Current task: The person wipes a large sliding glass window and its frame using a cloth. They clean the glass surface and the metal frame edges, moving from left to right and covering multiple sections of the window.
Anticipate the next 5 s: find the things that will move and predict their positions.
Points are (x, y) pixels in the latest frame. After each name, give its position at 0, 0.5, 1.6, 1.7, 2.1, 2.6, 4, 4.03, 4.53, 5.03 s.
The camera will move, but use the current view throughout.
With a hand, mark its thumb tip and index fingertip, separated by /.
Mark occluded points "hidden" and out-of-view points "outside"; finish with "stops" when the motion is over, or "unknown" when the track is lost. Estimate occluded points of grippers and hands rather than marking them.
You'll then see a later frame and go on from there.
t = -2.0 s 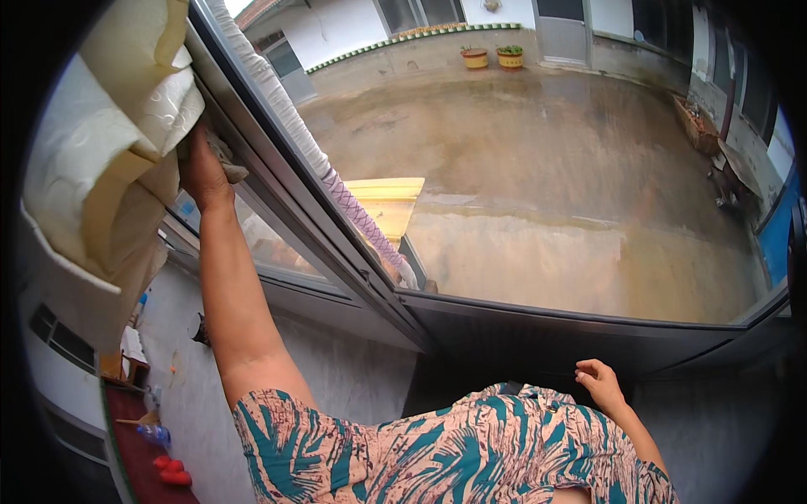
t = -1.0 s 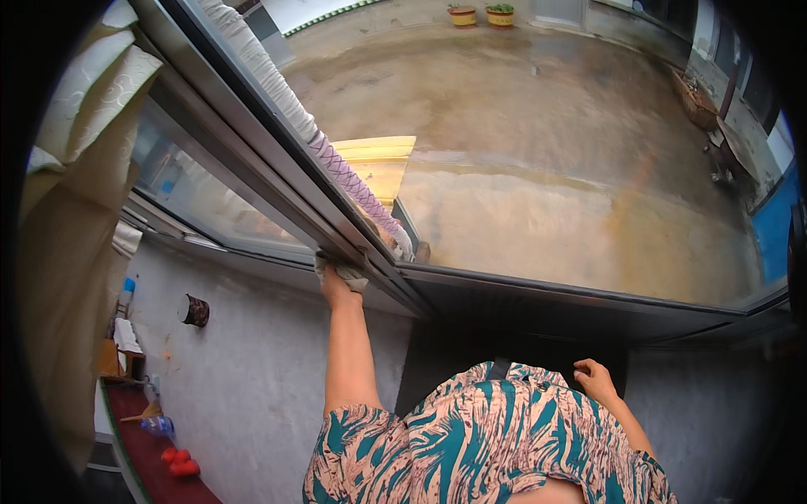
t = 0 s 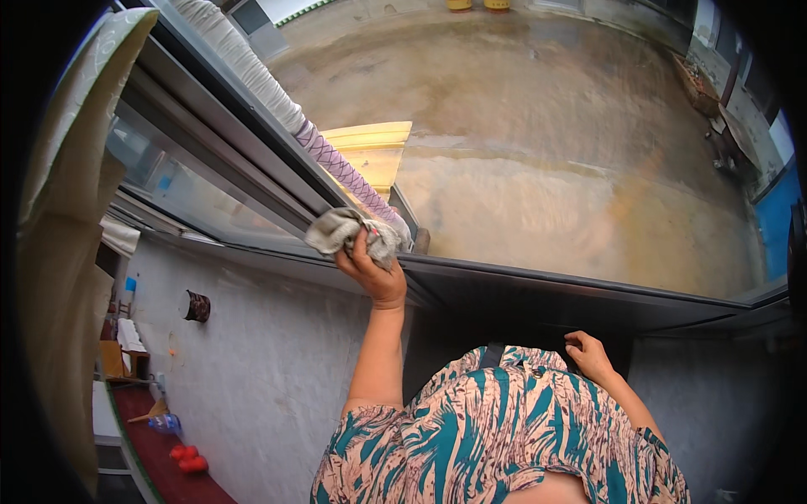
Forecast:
grey-white cleaning cloth: (351, 234) (314, 256) (398, 285) (407, 284) (406, 276) (339, 242) (377, 278) (382, 279) (410, 257) (485, 262)
left hand: (384, 240)/(361, 228) (326, 255)/(295, 242) (383, 270)/(389, 261) (393, 271)/(400, 261) (388, 255)/(401, 248) (349, 231)/(321, 221) (374, 265)/(364, 256) (379, 266)/(369, 258) (412, 247)/(393, 240) (516, 272)/(481, 245)
right hand: (569, 348)/(568, 336) (570, 361)/(570, 350) (573, 383)/(576, 372) (572, 374)/(574, 362) (565, 352)/(566, 342) (562, 350)/(563, 341) (568, 374)/(569, 366) (569, 370)/(569, 362) (569, 356)/(571, 346) (577, 377)/(579, 367)

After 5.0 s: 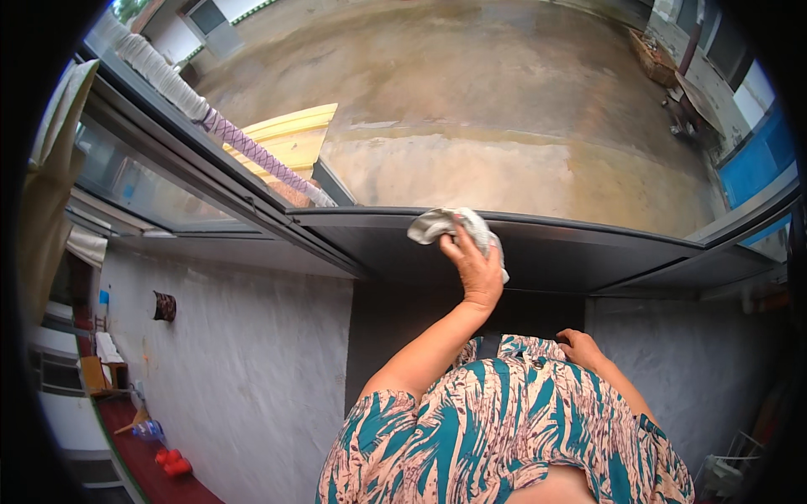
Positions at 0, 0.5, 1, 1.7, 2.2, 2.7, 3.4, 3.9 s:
grey-white cleaning cloth: (456, 233) (385, 247) (327, 250) (503, 292) (394, 253) (316, 219) hidden (246, 58)
left hand: (490, 242)/(451, 216) (383, 238)/(364, 233) (325, 233)/(312, 230) (507, 279)/(510, 278) (398, 256)/(377, 240) (338, 213)/(291, 215) unknown
right hand: (560, 345)/(560, 335) (552, 352)/(552, 342) (561, 360)/(562, 349) (526, 319)/(537, 289) (545, 343)/(549, 331) (547, 322)/(549, 310) stops

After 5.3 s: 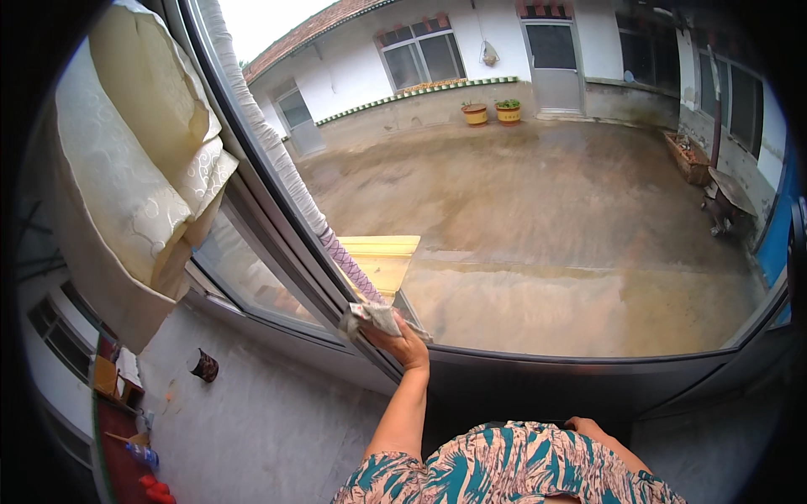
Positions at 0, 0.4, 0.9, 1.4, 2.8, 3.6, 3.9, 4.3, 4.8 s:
grey-white cleaning cloth: (376, 320) (398, 305) outside (527, 270) (583, 408) (655, 370) (608, 384) (559, 387) (509, 352)
left hand: (396, 315)/(360, 315) (410, 302)/(376, 299) outside (539, 290)/(542, 269) (582, 412)/(581, 396) (396, 367)/(374, 360) (371, 349)/(347, 342) (395, 357)/(410, 362) (420, 356)/(434, 357)
right hand: (563, 434)/(567, 424) (576, 443)/(583, 435) (588, 439)/(592, 431) (589, 447)/(592, 439) (585, 427)/(597, 401) (642, 377)/(668, 363) (590, 400)/(622, 375) (548, 403)/(559, 378) (483, 382)/(467, 371)

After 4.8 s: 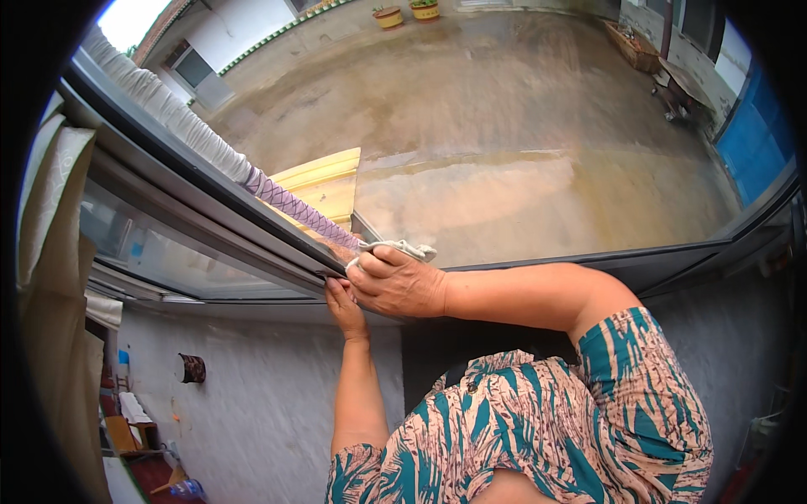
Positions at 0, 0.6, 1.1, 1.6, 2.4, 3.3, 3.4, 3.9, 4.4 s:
grey-white cleaning cloth: (391, 255) (422, 263) (392, 209) outside outside hidden hidden outside hidden
left hand: (326, 280)/(342, 278) (337, 277)/(355, 281) (333, 277)/(348, 279) (331, 273)/(344, 273) (329, 272)/(343, 273) (322, 275)/(336, 275) (327, 273)/(341, 274) (322, 267)/(330, 269) (319, 274)/(315, 286)
right hand: (372, 291)/(348, 283) (425, 292)/(410, 283) (409, 232)/(393, 224) outside (498, 20)/outside unknown

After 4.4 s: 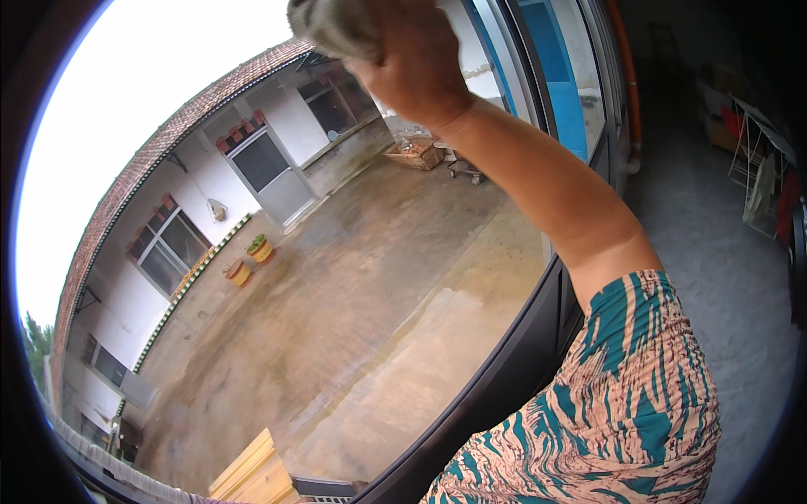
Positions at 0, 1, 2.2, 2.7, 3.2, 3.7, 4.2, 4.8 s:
grey-white cleaning cloth: (335, 23) (373, 222) (306, 367) (272, 416) (509, 158) (520, 203) (402, 334) (314, 474)
left hand: outside outside outside outside outside outside outside (363, 482)/(355, 477)
right hand: (354, 38)/outside (372, 238)/(365, 204) (324, 381)/(295, 374) (297, 428)/(272, 426) (500, 173)/(515, 139) (511, 210)/(525, 196) (403, 350)/(393, 317) (331, 487)/(311, 486)

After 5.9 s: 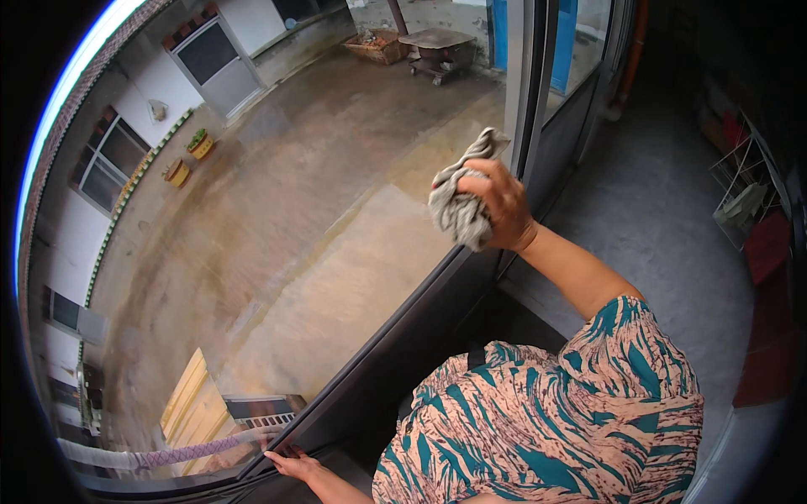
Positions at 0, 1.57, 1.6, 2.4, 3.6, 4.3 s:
grey-white cleaning cloth: (463, 195) (350, 385) (345, 390) (304, 418) (481, 192) (367, 400)
left hand: (262, 451)/(265, 441) (306, 415)/(310, 421) (309, 412)/(311, 419) (346, 440)/(348, 435) (368, 407)/(370, 404) (369, 409)/(347, 395)
right hand: (456, 208)/(460, 182) (363, 381)/(348, 370) (359, 384)/(343, 374) (311, 430)/(301, 426) (465, 195)/(479, 187) (391, 402)/(379, 389)

